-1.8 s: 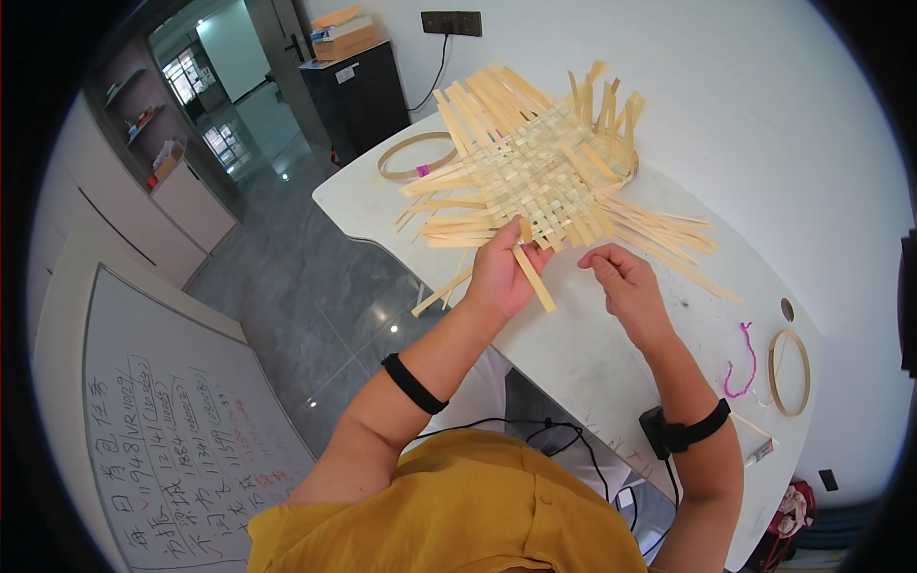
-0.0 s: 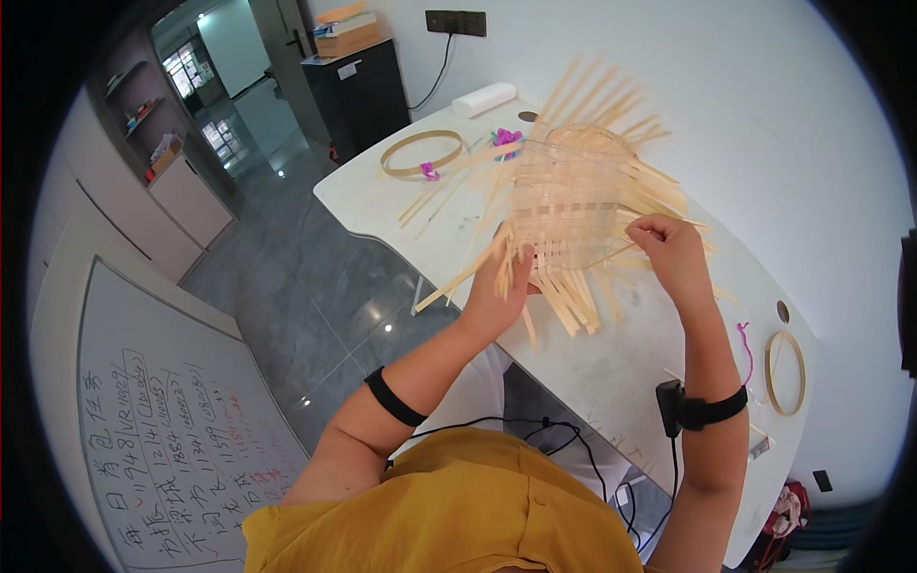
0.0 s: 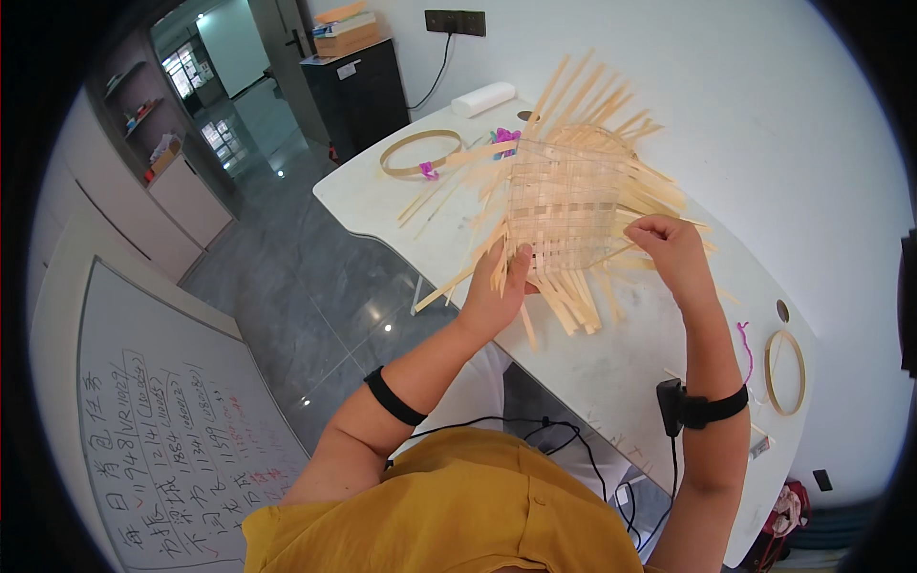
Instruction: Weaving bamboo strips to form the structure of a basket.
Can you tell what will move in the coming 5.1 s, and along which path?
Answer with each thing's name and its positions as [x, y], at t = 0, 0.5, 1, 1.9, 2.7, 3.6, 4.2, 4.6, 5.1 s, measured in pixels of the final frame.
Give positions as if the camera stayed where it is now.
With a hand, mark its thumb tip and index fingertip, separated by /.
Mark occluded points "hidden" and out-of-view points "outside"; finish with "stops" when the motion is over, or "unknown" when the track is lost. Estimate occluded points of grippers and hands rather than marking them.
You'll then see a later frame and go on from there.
woven bamboo strip mat: [565, 205] [525, 202] [520, 207] [574, 215] [549, 205] [552, 208] [537, 208] [587, 243] [564, 240]
left hand: [532, 250]/[528, 225] [499, 235]/[501, 218] [503, 240]/[506, 218] [538, 249]/[581, 241] [535, 243]/[564, 245] [541, 251]/[548, 258] [539, 251]/[542, 264] [581, 288]/[592, 290] [555, 287]/[564, 292]
right hand: [636, 235]/[636, 237] [618, 277]/[616, 277] [618, 307]/[608, 291] [594, 277]/[587, 276] [628, 258]/[617, 269] [616, 269]/[616, 275] [664, 232]/[667, 224] [732, 199]/[729, 193] [744, 288]/[749, 282]

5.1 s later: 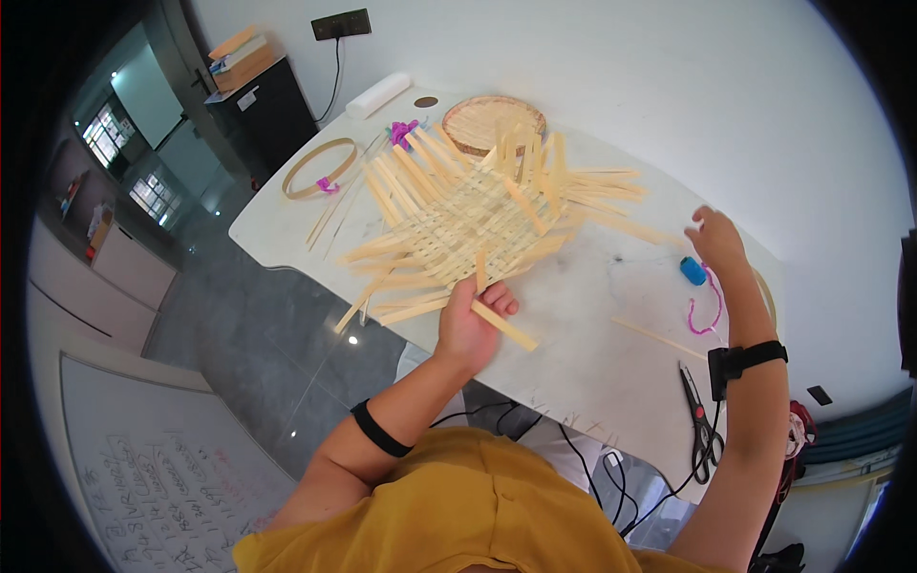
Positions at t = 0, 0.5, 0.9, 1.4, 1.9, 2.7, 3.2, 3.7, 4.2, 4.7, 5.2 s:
woven bamboo strip mat: [473, 226] [368, 243] [343, 251] [371, 255] [382, 238] [435, 223] [442, 224] [437, 239] [438, 261] [453, 255] [442, 262]
blue thread spool: [692, 271] [666, 207] [559, 136] [542, 149] [415, 131] stops
left hand: [474, 277]/[485, 280] [378, 298]/[393, 304] [349, 308]/[366, 299] [362, 322]/[377, 309] [371, 302]/[386, 289] [387, 253]/[407, 234] [393, 249]/[418, 227] [384, 251]/[410, 233] [356, 211]/[403, 228] [385, 246]/[412, 247] [366, 247]/[405, 249]
right hand: [690, 230]/[695, 221] [663, 224]/[666, 201] [552, 145]/[561, 137] [545, 155]/[538, 137] [470, 187]/[479, 164] [539, 255]/[539, 241] [536, 307]/[534, 289] [568, 296]/[558, 268] [526, 288]/[521, 275] [531, 297]/[528, 281] [527, 302]/[523, 286]

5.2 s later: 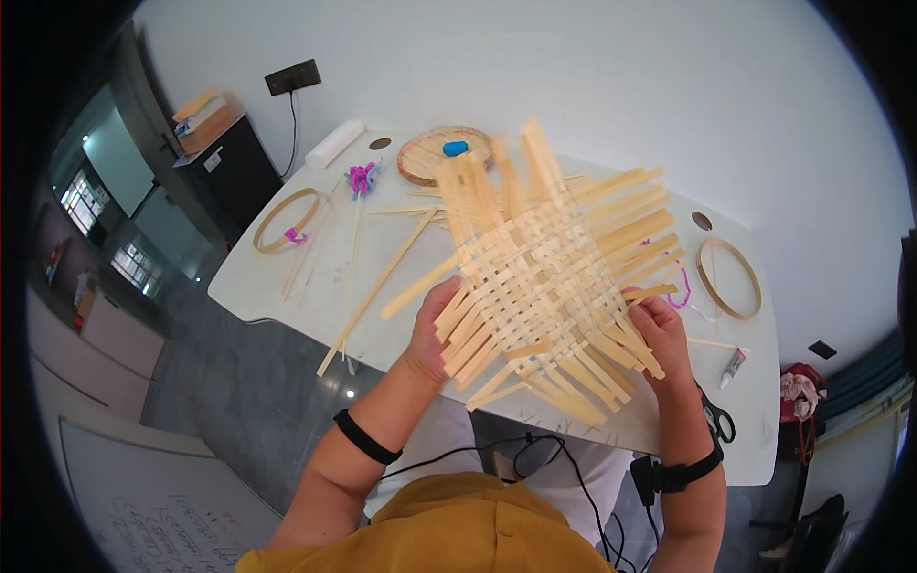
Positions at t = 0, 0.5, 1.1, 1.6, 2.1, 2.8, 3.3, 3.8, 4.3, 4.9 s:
woven bamboo strip mat: [540, 282] [533, 289] [538, 306] [545, 305] [543, 300] [543, 298] [560, 316] [561, 306] [555, 318] [554, 324]
left hand: [450, 278]/[495, 275] [457, 284]/[499, 269] [449, 278]/[504, 278] [479, 314]/[515, 288] [461, 306]/[505, 290] [459, 292]/[506, 285] [482, 301]/[519, 303] [477, 303]/[521, 289] [480, 327]/[517, 295] [501, 335]/[518, 304]
right hand: [632, 308]/[621, 293] [624, 309]/[612, 300] [616, 315]/[610, 303] [625, 306]/[618, 298] [628, 306]/[621, 298] [624, 310]/[618, 301] [635, 311]/[632, 302] [643, 304]/[642, 294] [635, 311]/[633, 299] [633, 325]/[632, 310]

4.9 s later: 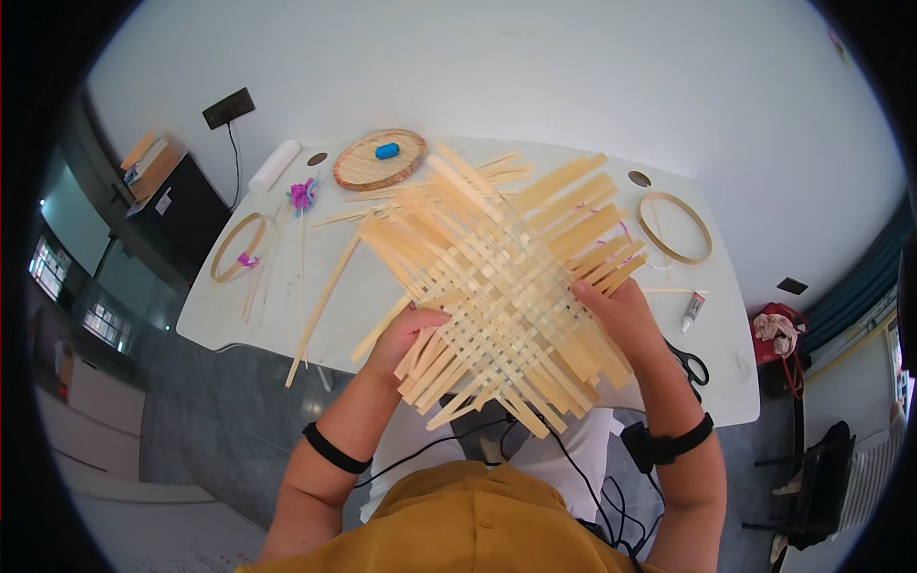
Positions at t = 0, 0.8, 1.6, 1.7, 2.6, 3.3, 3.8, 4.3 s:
woven bamboo strip mat: [499, 298] [423, 266] [426, 263] [427, 262] [423, 270] [429, 280] [433, 284] [434, 286]
black scissors with red pivot: [685, 362] [672, 352] [682, 320] [661, 316] [579, 307] [576, 310] [564, 305] [565, 308]
left hand: [447, 316]/[461, 285] [359, 293]/[391, 276] [362, 282]/[394, 263] [362, 282]/[395, 263] [352, 293]/[389, 276] [358, 300]/[391, 286] [364, 307]/[398, 284] [364, 310]/[399, 285]
right hand: [577, 286]/[575, 273] [697, 389]/[699, 356] [696, 353]/[665, 332] [684, 351]/[647, 334] [591, 353]/[588, 293] [589, 351]/[581, 286] [582, 349]/[571, 293] [581, 354]/[572, 298]

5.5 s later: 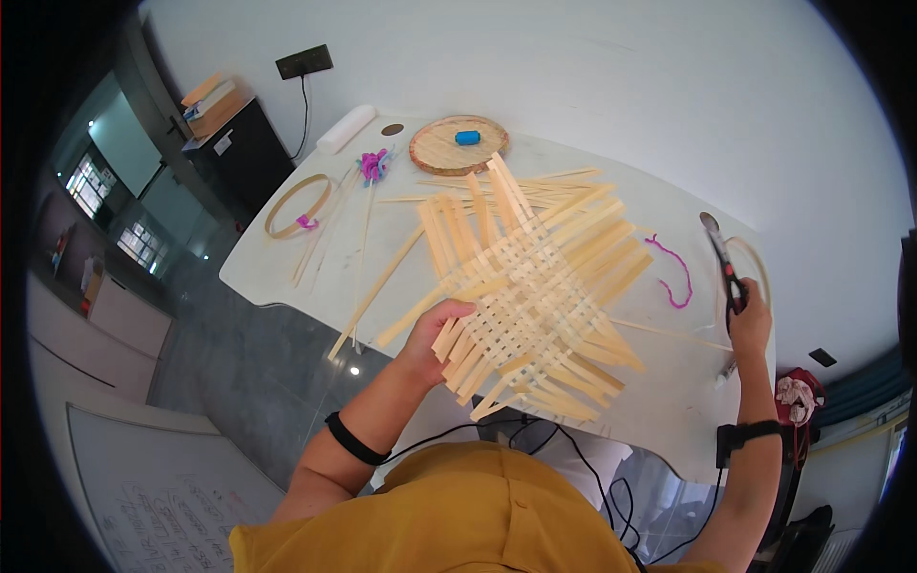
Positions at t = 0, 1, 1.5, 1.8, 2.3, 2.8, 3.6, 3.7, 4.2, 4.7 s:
woven bamboo strip mat: [527, 298] [536, 286] [533, 274] [533, 281] [529, 254] [530, 260] [543, 259] stops
black scissors with red pivot: [726, 269] [546, 307] [495, 325] [531, 280] [483, 311] [468, 367] [483, 323] [475, 337] [491, 334] [527, 358]
plain bamboo hoop: [745, 275] [648, 243] [529, 286] [523, 211] [552, 237] [526, 222] [549, 267] [544, 275] [550, 261] [529, 256]
left hand: [464, 307]/[498, 306] [491, 324]/[524, 321] [478, 318]/[514, 315] [484, 313]/[525, 301] [466, 315]/[500, 297] [468, 307]/[508, 296] [471, 304]/[498, 300] [469, 307]/[508, 300] [482, 314]/[505, 306] [493, 301]/[515, 278]
right hand: [735, 311]/[740, 283] [603, 353]/[596, 308] [547, 367]/[537, 323] [548, 320]/[545, 274] [547, 334]/[531, 296] [526, 352]/[507, 319] [533, 355]/[523, 316] [528, 362]/[514, 325] [540, 351]/[524, 317] [540, 350]/[532, 321]

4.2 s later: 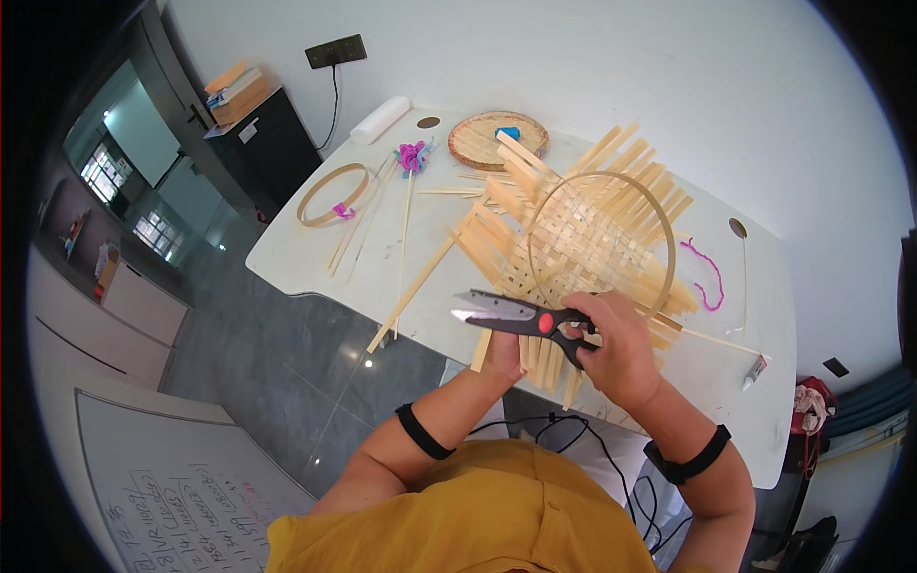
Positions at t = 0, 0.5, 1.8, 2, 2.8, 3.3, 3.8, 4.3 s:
black scissors with red pivot: [536, 321] [571, 345] [714, 260] [732, 267] [573, 315] [686, 259] [564, 306] [529, 302]
plain bamboo hoop: [602, 248] [587, 241] [597, 263] [602, 251] [582, 247] [600, 238] [585, 267] [585, 262]
left hand: [523, 304]/[544, 297] [537, 289]/[557, 269] [549, 286]/[527, 262] [526, 275]/[527, 258] [509, 276]/[512, 258] [507, 269]/[522, 260] [500, 270]/[523, 271] [513, 272]/[525, 272]
right hand: [581, 340]/[570, 304] [582, 338]/[579, 308] [669, 295]/[672, 250] [666, 306]/[683, 255] [588, 325]/[588, 297] [615, 302]/[637, 264] [581, 337]/[582, 305] [568, 330]/[559, 300]

